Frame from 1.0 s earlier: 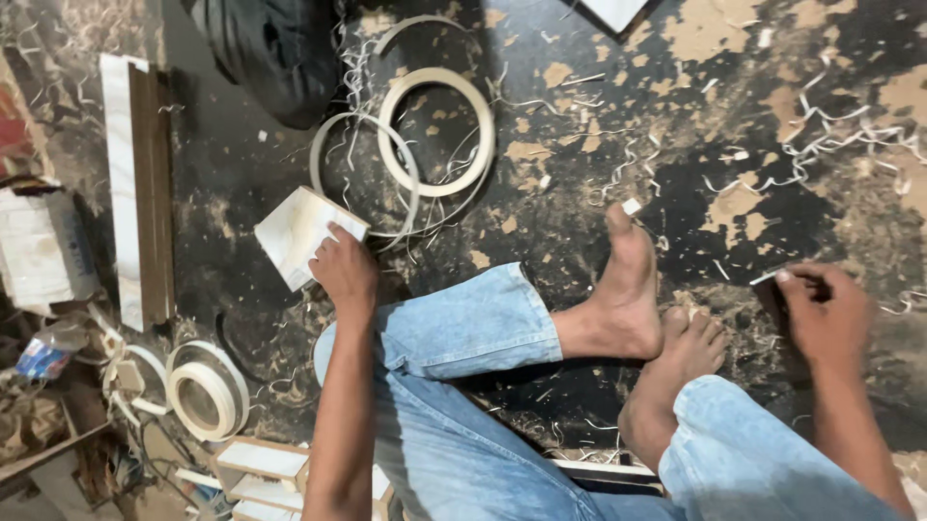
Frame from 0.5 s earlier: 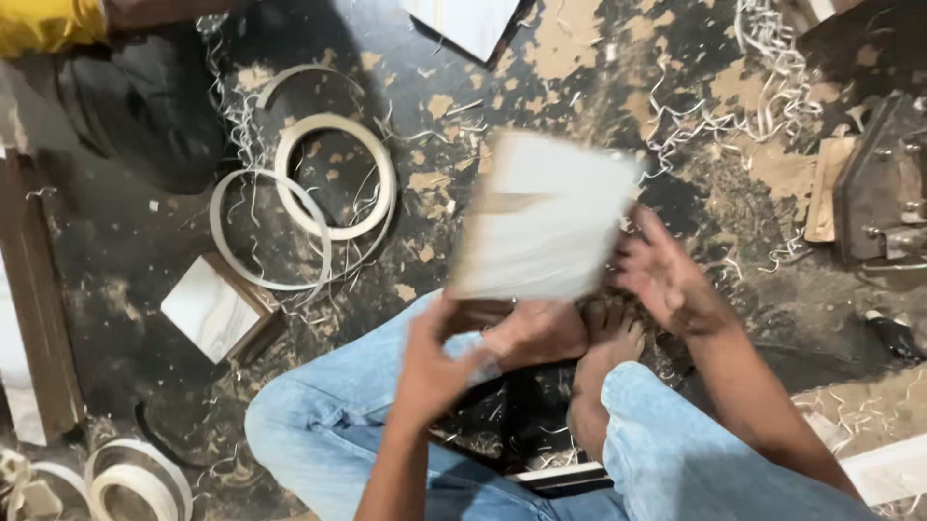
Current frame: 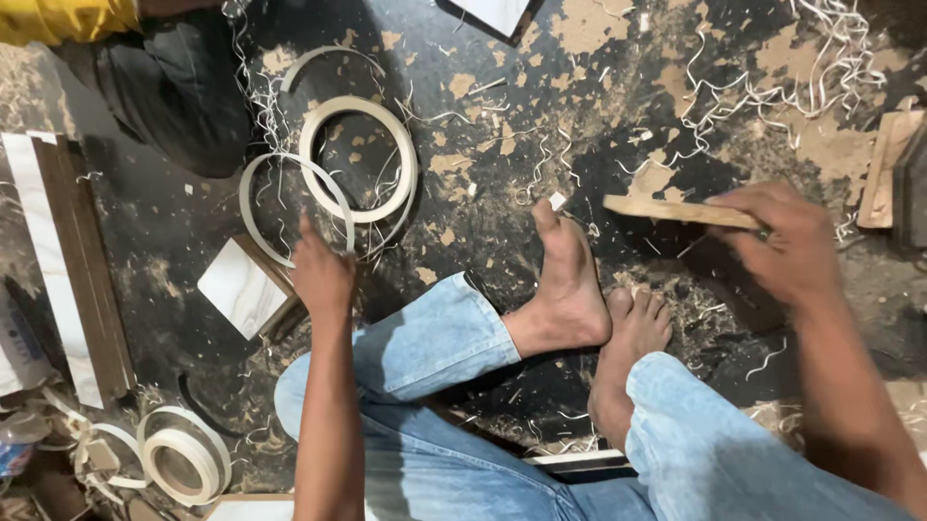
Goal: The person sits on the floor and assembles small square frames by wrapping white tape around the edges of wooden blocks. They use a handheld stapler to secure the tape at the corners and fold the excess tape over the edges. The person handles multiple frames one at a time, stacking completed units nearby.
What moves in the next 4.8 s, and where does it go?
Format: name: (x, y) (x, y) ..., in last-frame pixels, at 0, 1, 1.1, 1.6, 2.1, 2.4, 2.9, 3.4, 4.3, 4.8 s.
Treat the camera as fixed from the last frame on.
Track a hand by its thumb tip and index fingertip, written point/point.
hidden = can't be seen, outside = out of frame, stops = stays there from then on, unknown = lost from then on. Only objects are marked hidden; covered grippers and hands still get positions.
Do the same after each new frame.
square wooden block with white laminate face: (684, 214) (754, 49) (763, 68) (670, 227) (682, 226) (686, 223) (686, 223) (686, 224) (691, 225) (680, 223)
white edge banding strip: (297, 210) (466, 250) (453, 251) (480, 240) (488, 234) (494, 233) (491, 238) (485, 241) (487, 241) (470, 237)
metal clothes iron with black handle: (914, 185) (914, 185) (914, 185) (914, 185) (914, 185) (914, 185) (914, 185) (914, 185) (914, 185) (906, 239)
left hand: (340, 255)/(314, 212) (575, 239)/(574, 201) (567, 240)/(564, 203) (635, 254)/(647, 222) (659, 257)/(662, 219) (702, 257)/(723, 232) (701, 259)/(721, 232) (700, 257)/(715, 237) (715, 245)/(713, 237) (711, 239)/(710, 228)
right hand: (724, 224)/(722, 208) (802, 82)/(809, 84) (817, 95)/(831, 87) (701, 253)/(709, 219) (730, 252)/(734, 225) (730, 251)/(732, 221) (738, 240)/(758, 227) (736, 244)/(737, 235) outside outside

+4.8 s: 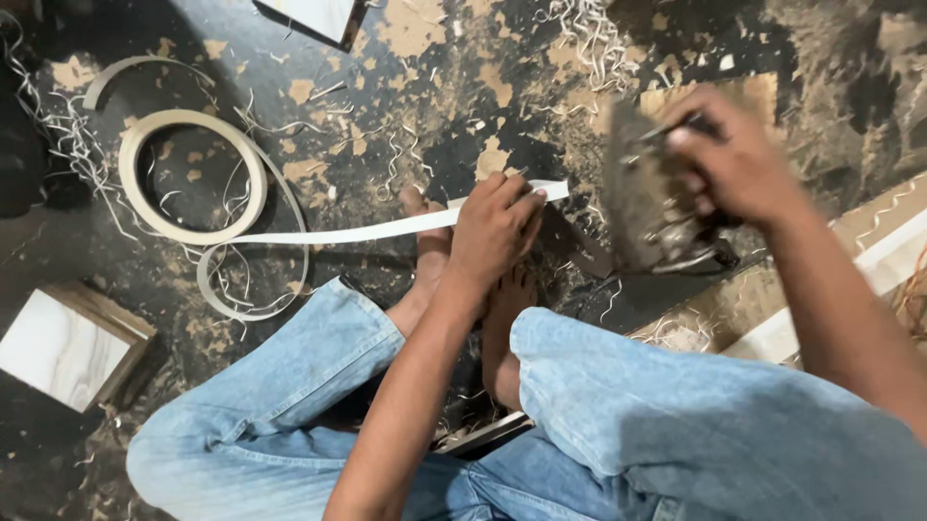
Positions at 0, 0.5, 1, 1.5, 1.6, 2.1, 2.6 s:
square wooden block with white laminate face: (514, 197) (510, 196) (482, 206) (466, 217) (467, 218) (461, 222) (479, 208)
white edge banding strip: (330, 236) (323, 235) (306, 239) (296, 227) (297, 228) (296, 234) (313, 239)
metal clothes iron with black handle: (666, 188) (582, 194) (531, 201) (495, 203) (496, 204) (484, 209) (539, 195)
left hand: (540, 207)/(537, 198) (496, 225)/(500, 205) (469, 226)/(469, 209) (463, 220)/(458, 215) (461, 221)/(459, 216) (457, 221)/(452, 217) (451, 220)/(454, 214)
right hand: (673, 135)/(666, 130) (570, 154)/(571, 140) (521, 165)/(522, 153) (485, 169)/(489, 154) (486, 170)/(488, 157) (475, 172)/(476, 153) (523, 145)/(522, 131)

